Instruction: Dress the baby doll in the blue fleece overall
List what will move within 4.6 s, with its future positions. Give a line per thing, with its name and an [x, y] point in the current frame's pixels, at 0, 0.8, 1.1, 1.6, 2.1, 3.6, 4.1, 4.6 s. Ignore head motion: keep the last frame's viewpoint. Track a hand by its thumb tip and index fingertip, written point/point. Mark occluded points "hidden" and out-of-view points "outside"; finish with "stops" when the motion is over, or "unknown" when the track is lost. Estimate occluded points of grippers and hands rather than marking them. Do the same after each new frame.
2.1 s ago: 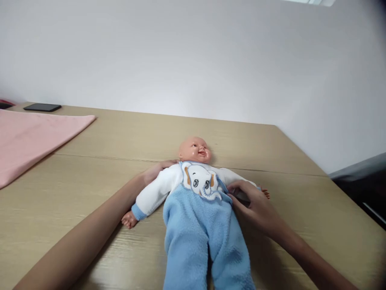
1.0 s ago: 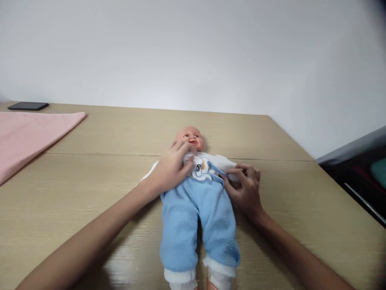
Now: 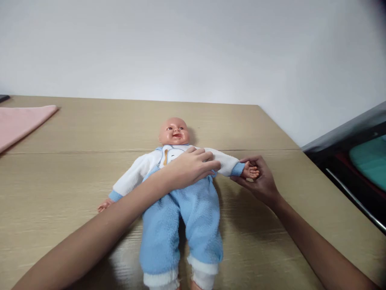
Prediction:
left hand: [214, 173]/[215, 169] [223, 177]/[220, 175] [222, 161]/[216, 160] [206, 168]/[202, 163] [209, 158]/[204, 157] [195, 146]/[198, 146] [191, 146]/[194, 145] [184, 145]/[186, 144]
right hand: [231, 175]/[242, 164] [211, 178]/[216, 171] [212, 179]/[207, 169] [212, 176]/[211, 170] [217, 163]/[216, 166] [199, 144]/[199, 149] [195, 149]/[195, 143] [222, 169]/[216, 161]

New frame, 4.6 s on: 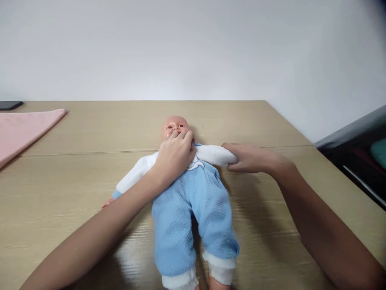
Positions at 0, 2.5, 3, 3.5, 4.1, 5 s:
right hand: [229, 168]/[222, 160] outside outside outside/[235, 243] [226, 289]/[222, 255] [225, 280]/[210, 255]

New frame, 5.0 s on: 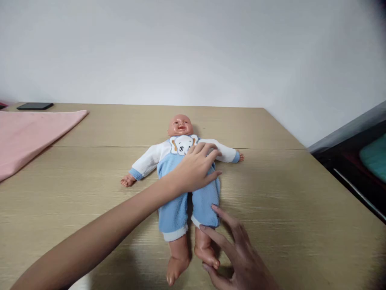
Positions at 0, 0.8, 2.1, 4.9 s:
baby doll in white shirt: [185, 155] [184, 153] [176, 150] [152, 150]
blue fleece overall: [188, 182] [188, 182] [178, 190] [141, 186]
left hand: [220, 172]/[220, 157] [231, 151]/[233, 139] unknown
right hand: [216, 253]/[204, 229] [209, 247]/[204, 230] [197, 164]/[195, 155] [141, 150]/[147, 149]

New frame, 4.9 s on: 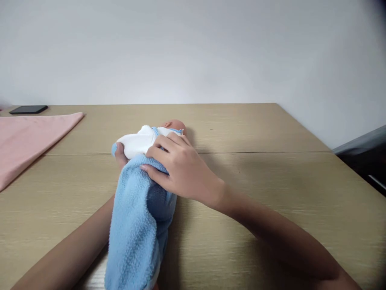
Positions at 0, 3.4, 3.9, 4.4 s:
baby doll in white shirt: [154, 157] hidden hidden [160, 162]
blue fleece overall: [142, 211] [128, 212] [136, 216] [144, 220]
right hand: [139, 168]/[147, 165] [177, 172]/[183, 175] [192, 162]/[187, 175] [207, 168]/[192, 164]

